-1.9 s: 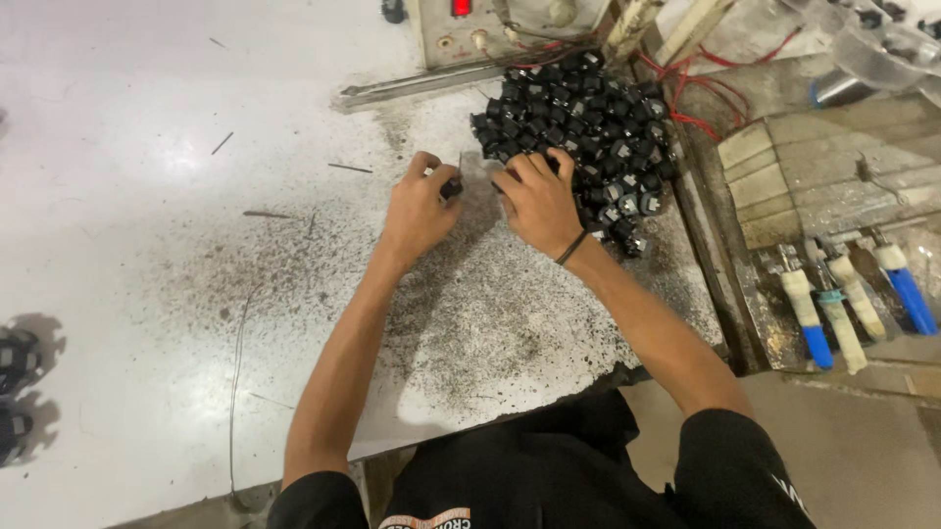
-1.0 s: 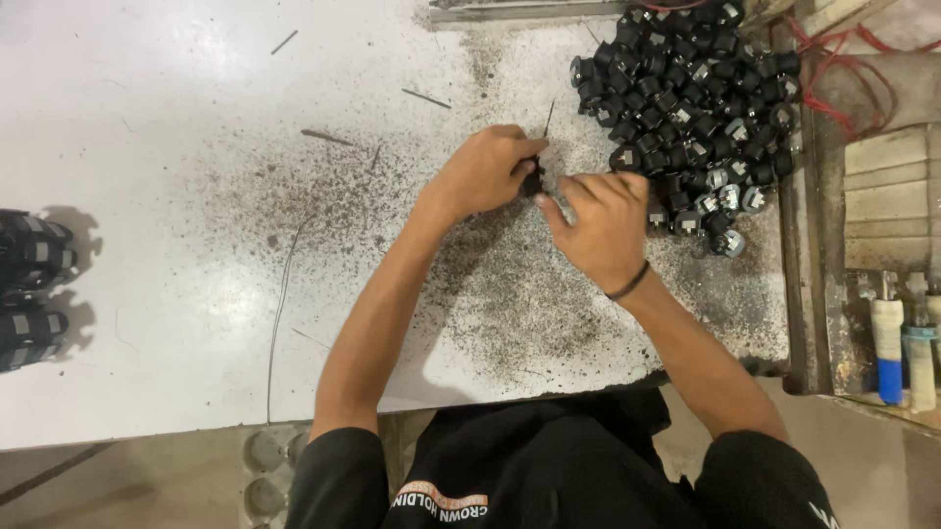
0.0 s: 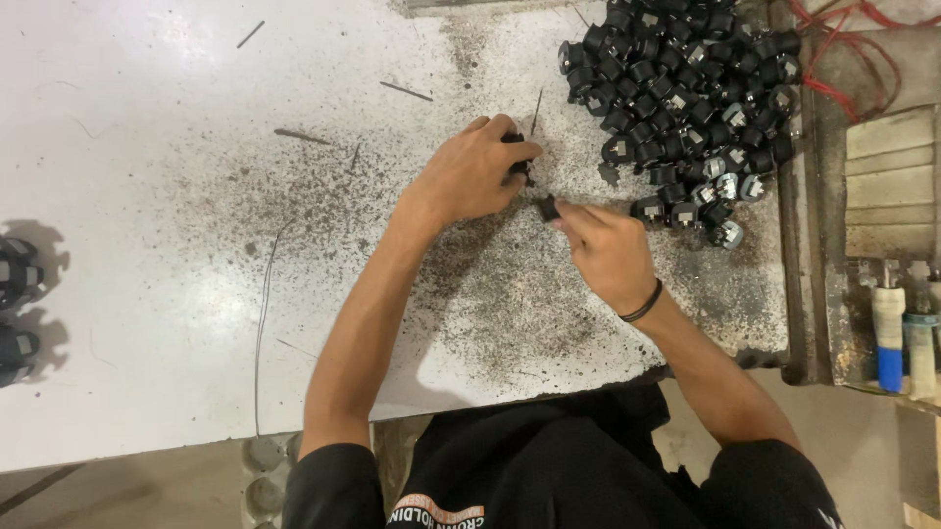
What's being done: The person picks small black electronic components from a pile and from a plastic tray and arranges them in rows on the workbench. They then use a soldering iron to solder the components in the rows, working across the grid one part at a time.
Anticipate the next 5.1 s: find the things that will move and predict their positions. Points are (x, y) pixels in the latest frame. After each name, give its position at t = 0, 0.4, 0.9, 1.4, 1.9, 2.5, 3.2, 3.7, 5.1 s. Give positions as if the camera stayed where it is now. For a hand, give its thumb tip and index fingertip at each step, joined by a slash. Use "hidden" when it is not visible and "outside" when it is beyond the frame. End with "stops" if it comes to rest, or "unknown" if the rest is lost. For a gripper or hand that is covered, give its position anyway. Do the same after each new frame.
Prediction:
black round component: (547, 209) (520, 197) hidden hidden hidden (521, 196) stops
black round component: hidden hidden hidden (539, 260) (524, 231) (524, 236) stops
black round component: hidden hidden hidden hidden (574, 125) (569, 232) hidden hidden (525, 265)
black round component: hidden hidden hidden hidden hidden hidden (578, 213) (525, 291) (527, 289)
left hand: (515, 180)/(538, 151) (523, 184)/(542, 150) (512, 209)/(534, 160) (516, 237)/(540, 157) (516, 257)/(547, 146) (516, 246)/(522, 223) (521, 282)/(523, 265) (512, 281)/(521, 272) (519, 324)/(525, 316)
right hand: (558, 224)/(557, 204) (566, 186)/(572, 173) (533, 214)/(542, 215) (539, 270)/(551, 256) (597, 140)/(590, 123) (561, 255)/(566, 231) (592, 218)/(577, 199) (631, 234)/(626, 219) (590, 290)/(592, 281)

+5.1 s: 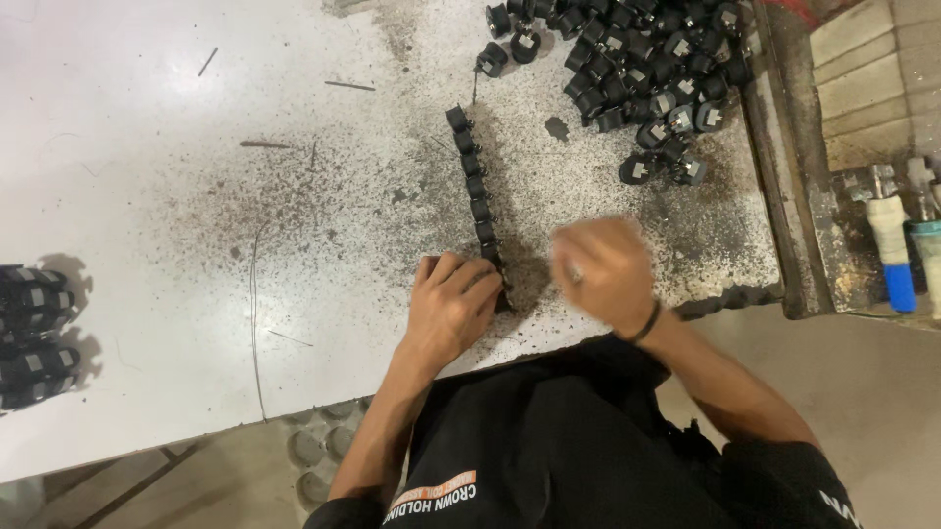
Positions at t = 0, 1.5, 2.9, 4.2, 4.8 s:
black round component: hidden hidden hidden (539, 69) (517, 193)
left hand: (493, 289)/(495, 280) (489, 114)/(491, 100) (505, 162)/(517, 101) (511, 186)/(520, 103) (516, 184)/(521, 101)
right hand: (560, 246)/(561, 237) (536, 153)/(536, 124) (579, 100)/(574, 80) (542, 99)/(540, 68) (523, 203)/(534, 200)

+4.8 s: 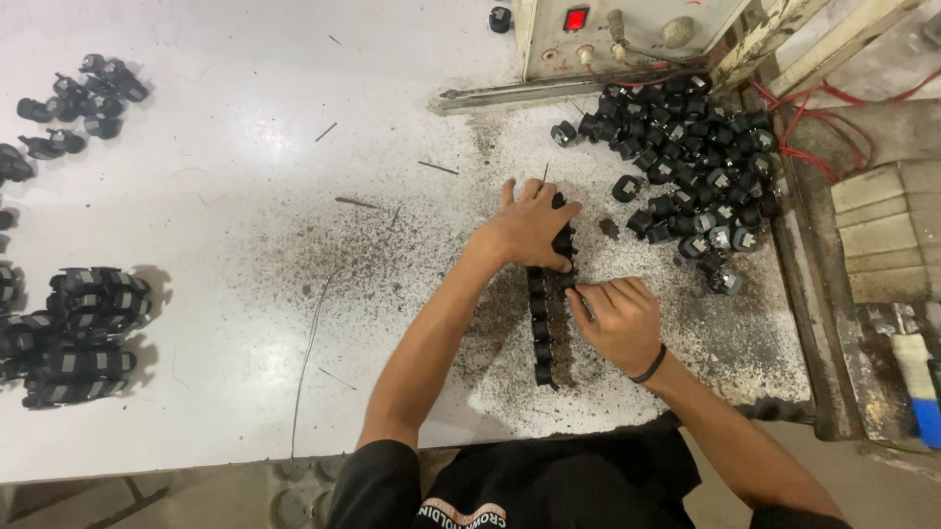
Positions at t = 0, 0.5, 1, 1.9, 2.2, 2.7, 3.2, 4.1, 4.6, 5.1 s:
black round component: hidden (615, 246) (570, 307) hidden hidden hidden (570, 306) stops
black round component: hidden hidden hidden hidden (628, 316) (574, 350) hidden hidden (575, 349) (575, 349)
black round component: hidden hidden hidden hidden hidden hidden (605, 370) (577, 371) stops
black round component: hidden hidden hidden hidden hidden hidden hidden (646, 262) (580, 193) (587, 190)
black round component: hidden hidden hidden hidden hidden hidden hidden hidden (626, 141) (611, 216)
left hand: (565, 274)/(577, 206) (568, 298)/(596, 196) (562, 300)/(572, 205) (559, 318)/(598, 210) (572, 319)/(578, 263) (566, 340)/(569, 329) (568, 370)/(574, 357) (573, 319)/(573, 300) (553, 207)/(561, 193) (581, 193)/(584, 184)
right hand: (571, 292)/(582, 291) (622, 260)/(612, 233) (579, 325)/(588, 318) (643, 270)/(631, 253) (621, 332)/(619, 302) (602, 288)/(606, 279) (617, 372)/(618, 362) (649, 273)/(646, 253) (623, 163)/(620, 139) (615, 224)/(624, 200)

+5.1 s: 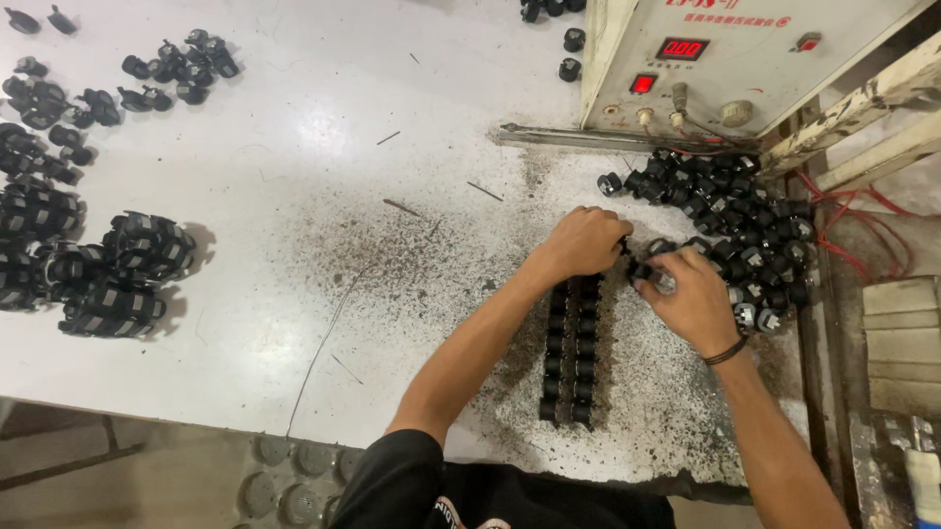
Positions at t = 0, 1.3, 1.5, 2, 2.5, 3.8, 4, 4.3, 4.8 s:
black round component: hidden (641, 270) (654, 296) hidden hidden hidden hidden hidden hidden
black round component: hidden hidden hidden (695, 254) (637, 325) hidden hidden hidden hidden
black round component: hidden hidden hidden hidden hidden hidden hidden (709, 302) (690, 331)
left hand: (615, 246)/(620, 238) (620, 278)/(632, 262) (621, 275)/(644, 243) (616, 283)/(635, 261) (616, 298)/(634, 267) (614, 318)/(630, 258) (619, 321)/(644, 250) (612, 344)/(657, 254) (611, 322)/(619, 281)
right hand: (643, 282)/(657, 261) (658, 278)/(654, 246) (645, 310)/(658, 288) (673, 275)/(674, 269) (629, 318)/(637, 319) (620, 345)/(627, 342) (633, 336)/(637, 329) (698, 319)/(700, 296) (682, 341)/(695, 317)

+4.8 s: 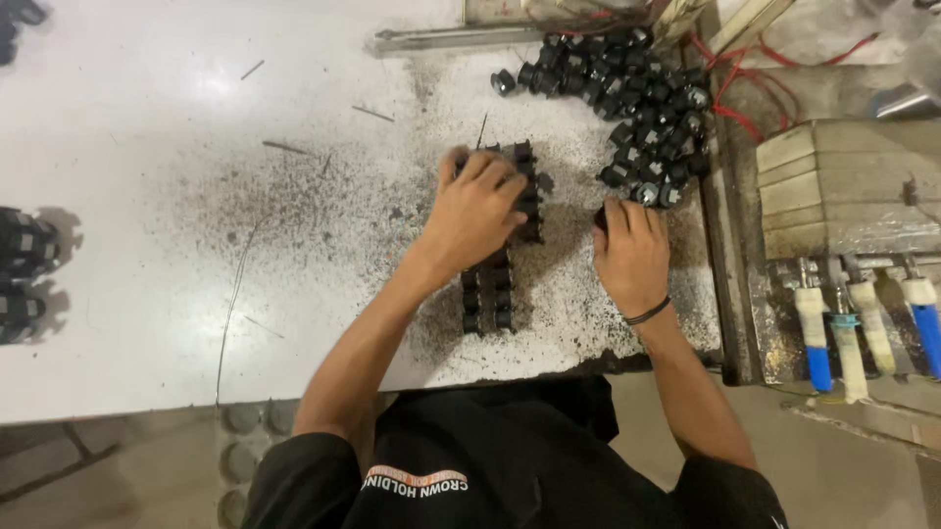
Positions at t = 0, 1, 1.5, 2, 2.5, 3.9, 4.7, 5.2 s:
black round component: (604, 219) (535, 254) stops
black round component: hidden (616, 178) (539, 280) hidden hidden hidden (536, 281) (536, 281)
black round component: hidden hidden hidden (587, 259) (536, 299) hidden (537, 301) (537, 301)
black round component: hidden hidden (640, 229) (640, 229) (650, 233) (539, 318) stops
left hand: (526, 225)/(526, 181) (531, 250)/(534, 243) (530, 266)/(535, 259) (532, 294)/(537, 279) (524, 290)/(531, 284) (535, 282)/(536, 269) (551, 150)/(553, 147) (555, 181)/(566, 148)
right hand: (598, 230)/(607, 204) (597, 183)/(633, 191) (547, 297)/(548, 282) (592, 264)/(590, 256) (600, 250)/(628, 235) (553, 162)/(563, 158) (557, 189)/(566, 185) (608, 148)/(625, 142)

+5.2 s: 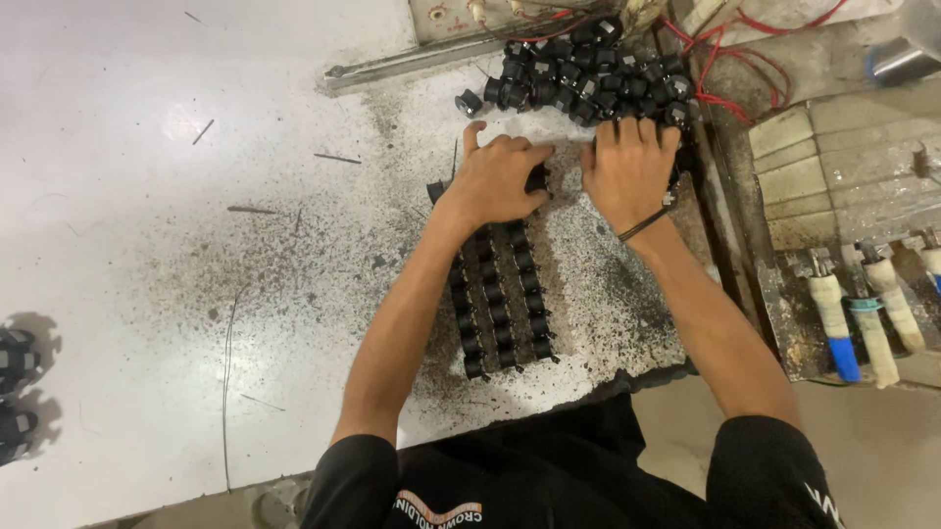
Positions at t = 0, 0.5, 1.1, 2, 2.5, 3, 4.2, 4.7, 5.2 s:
black round component: (603, 141) (549, 223) (537, 195) hidden hidden hidden (542, 210) stops
black round component: hidden hidden (580, 233) (544, 221) hidden hidden (548, 230) stops
black round component: hidden hidden hidden (585, 214) (553, 252) stops
black round component: hidden hidden hidden hidden hidden (661, 202) (619, 248) (563, 277) hidden
black round component: hidden hidden hidden hidden hidden hidden (661, 203) (661, 203) (633, 236)
left hand: (538, 192)/(544, 155) (535, 196)/(550, 172) (542, 224)/(554, 179) (548, 246)/(557, 167) (545, 243)/(554, 166) (539, 214)/(540, 212) (536, 367)/(539, 354) (551, 257)/(552, 253) (555, 283)/(556, 275)
right hand: (589, 150)/(606, 141) (556, 231)/(559, 216) (566, 237)/(580, 219) (608, 235)/(599, 214) (604, 192)/(630, 179) (556, 238)/(566, 241) (620, 257)/(627, 250) (563, 290)/(570, 282) (649, 242)/(644, 231)

